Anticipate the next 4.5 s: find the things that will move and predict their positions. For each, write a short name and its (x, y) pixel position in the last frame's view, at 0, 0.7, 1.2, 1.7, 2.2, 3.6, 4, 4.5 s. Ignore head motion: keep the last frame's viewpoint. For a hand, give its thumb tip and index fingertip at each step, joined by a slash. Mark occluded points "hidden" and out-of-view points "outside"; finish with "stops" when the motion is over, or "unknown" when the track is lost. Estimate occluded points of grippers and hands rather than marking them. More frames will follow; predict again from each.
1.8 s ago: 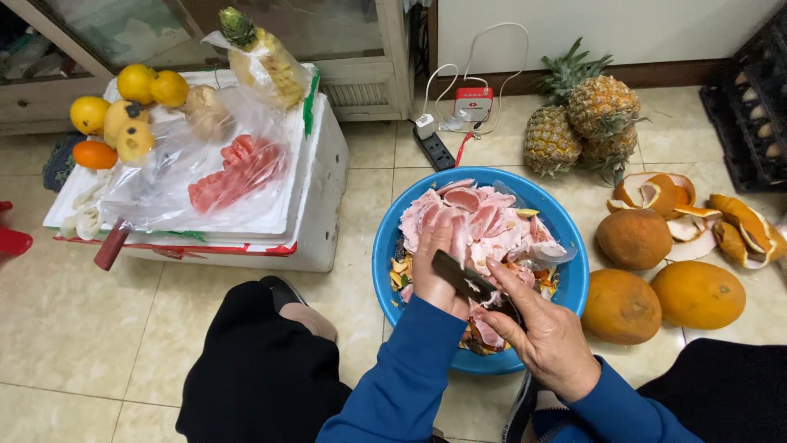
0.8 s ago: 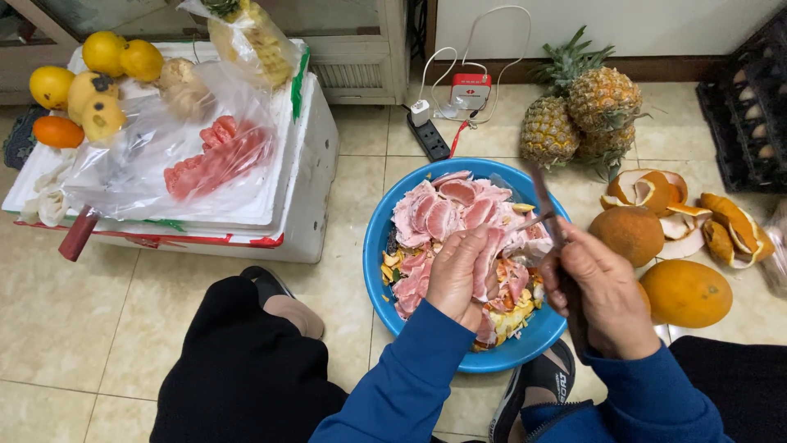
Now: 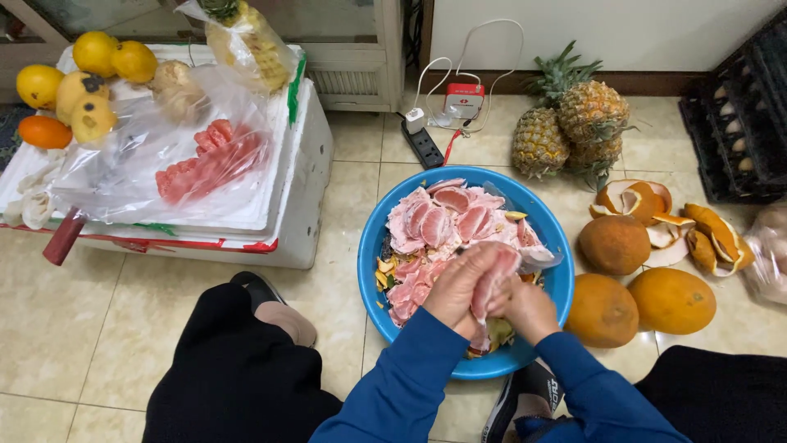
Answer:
knife with brown wooden handle: (542, 277) (514, 332) stops
pink pomelo segment: (493, 281) (483, 263) (495, 267) (497, 272) (503, 269) (474, 263) (457, 260) (473, 260)
left hand: (497, 247)/(509, 251) (474, 236)/(473, 234) (497, 245)/(493, 240) (482, 246)/(490, 242) (508, 249)/(505, 229) (452, 234)/(462, 212) (428, 224)/(425, 219) (448, 234)/(456, 233)
right hand: (498, 297)/(504, 291) (500, 257)/(501, 245) (510, 257)/(507, 252) (511, 261)/(510, 251) (514, 262)/(511, 254) (472, 280)/(474, 280) (484, 276)/(483, 273) (482, 275)/(488, 274)

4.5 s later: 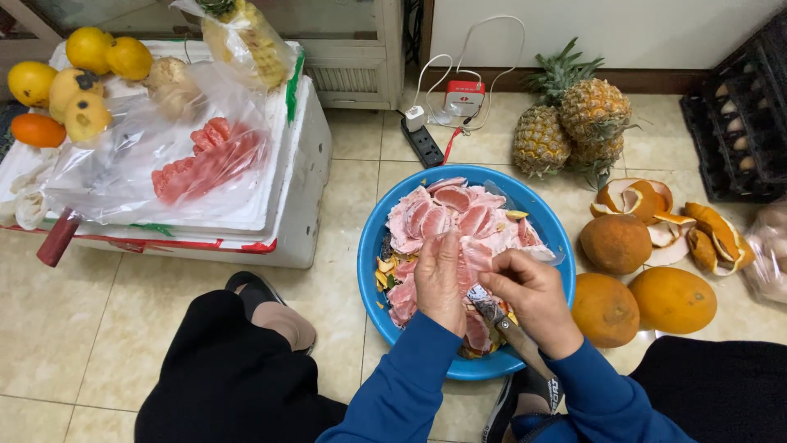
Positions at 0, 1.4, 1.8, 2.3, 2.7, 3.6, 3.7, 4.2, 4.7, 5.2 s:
pink pomelo segment: (471, 262) (476, 251) (483, 268) (487, 268) (487, 261) (493, 268) (492, 268) (474, 266) stops
left hand: (446, 236)/(454, 235) (464, 244)/(444, 235) (479, 255)/(477, 240) (487, 258)/(486, 244) (501, 267)/(489, 238) (508, 273)/(498, 244) (504, 269)/(499, 246) (461, 246)/(477, 241) (446, 241)/(455, 240) (457, 239)/(468, 245)
right hand: (480, 278)/(486, 277) (491, 265)/(495, 259) (501, 258)/(502, 247) (505, 261)/(504, 253) (503, 265)/(504, 257) (511, 267)/(507, 261) (508, 272)/(503, 265) (501, 264)/(499, 260) (469, 295)/(467, 288) (500, 271)/(504, 267)

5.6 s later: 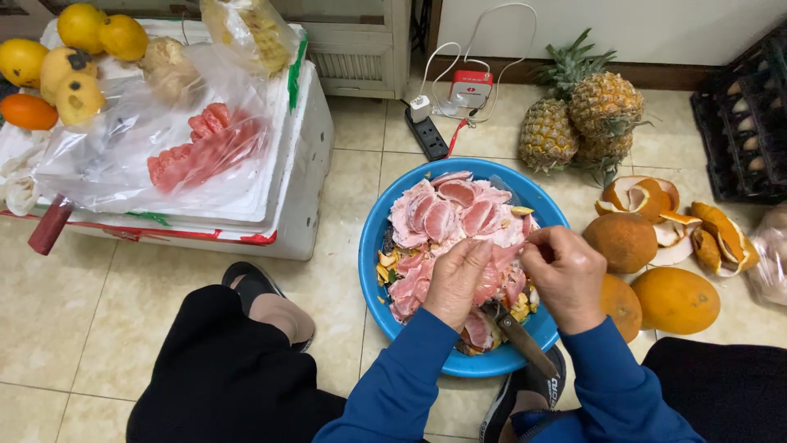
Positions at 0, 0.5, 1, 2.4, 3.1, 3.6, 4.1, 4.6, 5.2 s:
knife with brown wooden handle: (513, 330) (513, 330) (513, 330) (501, 324) (495, 308) (500, 312) (501, 304) (501, 282) (514, 298)
pink pomelo segment: (489, 274) (492, 281) (490, 279) (437, 252) (427, 247) (434, 247) (460, 249) (477, 261) (468, 264)
left hand: (481, 242)/(489, 252) (499, 253)/(494, 256) (491, 247)/(487, 251) (414, 216)/(441, 212) (404, 215)/(431, 216) (407, 218)/(435, 239) (437, 226)/(451, 241) (464, 228)/(478, 229) (446, 218)/(466, 231)
right hand: (527, 246)/(528, 244) (510, 271)/(502, 248) (505, 263)/(509, 254) (490, 322)/(489, 279) (499, 328)/(500, 269) (493, 335)/(498, 276) (493, 329)/(496, 271) (508, 316)/(497, 268) (529, 331)/(515, 272)

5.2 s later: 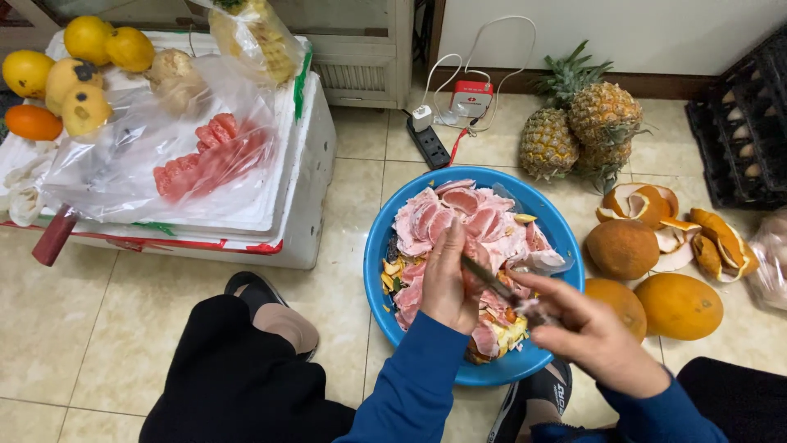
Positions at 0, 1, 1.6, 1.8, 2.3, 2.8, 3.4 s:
knife with brown wooden handle: (519, 302) (511, 293) (571, 274) (523, 297) (504, 300) (529, 282) (550, 304)
pink pomelo segment: (473, 268) (490, 263) (492, 276) (482, 275) (485, 261) (498, 278) (476, 264)
left hand: (451, 223)/(471, 236) (477, 239)/(486, 247) (486, 239)/(493, 245) (469, 231)/(482, 242) (466, 242)/(479, 239) (479, 242)/(485, 244) (441, 227)/(469, 222)
right hand: (534, 334)/(519, 277) (508, 325)/(504, 266) (577, 289)/(560, 253) (534, 330)/(519, 273) (501, 329)/(497, 267) (527, 314)/(527, 255) (540, 279)/(535, 243)

